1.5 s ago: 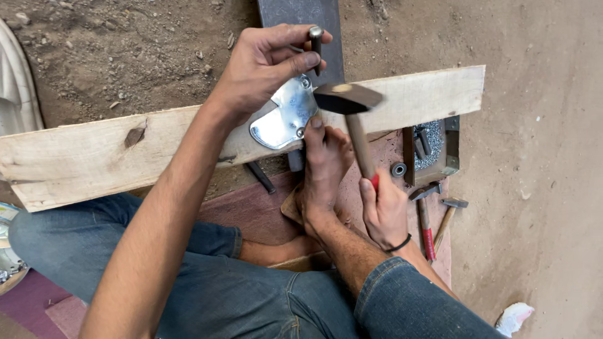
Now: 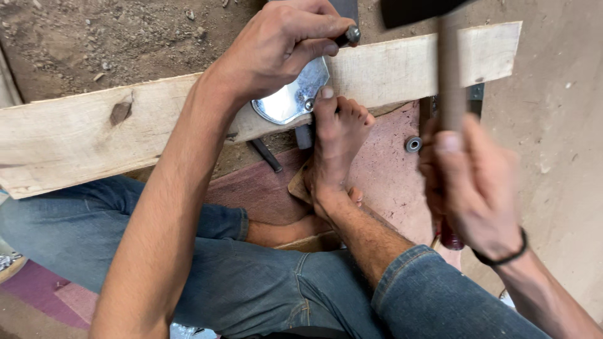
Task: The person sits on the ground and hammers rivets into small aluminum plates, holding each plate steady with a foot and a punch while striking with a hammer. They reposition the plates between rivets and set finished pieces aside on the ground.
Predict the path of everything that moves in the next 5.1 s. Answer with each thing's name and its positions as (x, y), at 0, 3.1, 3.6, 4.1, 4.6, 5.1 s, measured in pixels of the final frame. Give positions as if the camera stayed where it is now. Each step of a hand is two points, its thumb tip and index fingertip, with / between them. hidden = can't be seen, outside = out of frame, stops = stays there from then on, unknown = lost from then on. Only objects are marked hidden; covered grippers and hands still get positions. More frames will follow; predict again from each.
large wooden-handled hammer: (449, 85) (436, 208) (448, 95) (443, 100) (378, 101) (377, 100)
steel punch: (345, 38) hidden (350, 54) (350, 61) (269, 16) outside
shiny V-shaped aluminum plate: (294, 92) (294, 92) (294, 92) (294, 92) (294, 92) (282, 81)
right hand: (454, 142)/(431, 145) (461, 133)/(435, 146) (445, 141)/(432, 158) (426, 141)/(423, 157) (381, 139)/(381, 148) (375, 137)/(379, 142)

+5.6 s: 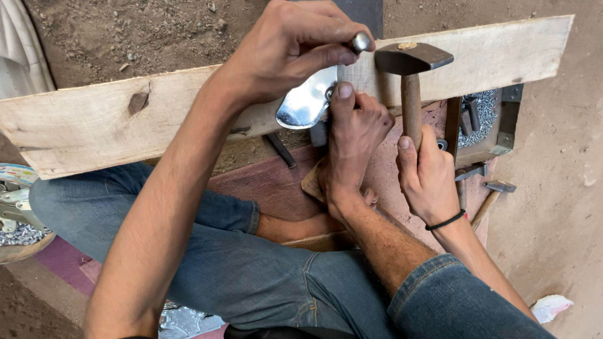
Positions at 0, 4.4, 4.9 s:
large wooden-handled hammer: (411, 102) (507, 128) (477, 248)
right hand: (405, 138)/(409, 143) (367, 86)/(370, 129) (358, 106)/(371, 100)

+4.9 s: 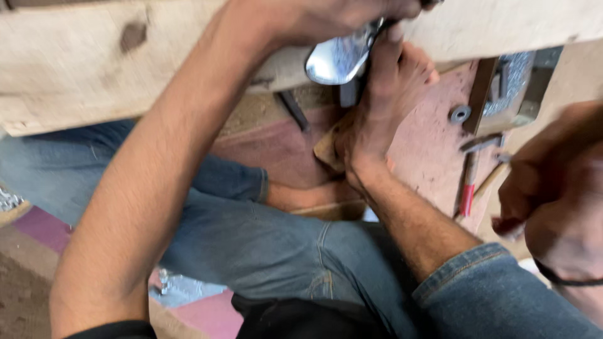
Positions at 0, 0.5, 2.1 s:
large wooden-handled hammer: (509, 224) (461, 57) (426, 72)
right hand: (386, 59)/(399, 52) (457, 93)/(432, 117) (420, 113)/(414, 119)

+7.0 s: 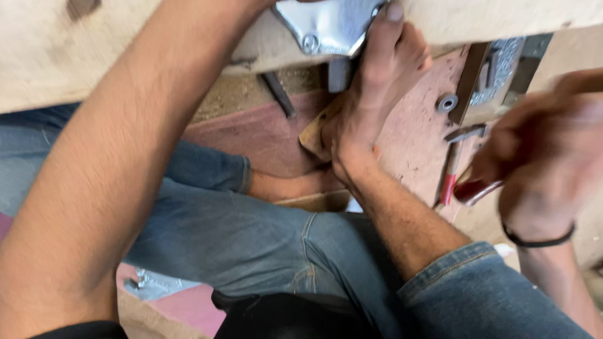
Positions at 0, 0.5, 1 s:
large wooden-handled hammer: (575, 85) (499, 209) (459, 45)
right hand: (561, 113)/(505, 136) (567, 111)/(519, 125) (448, 96)/(434, 115)

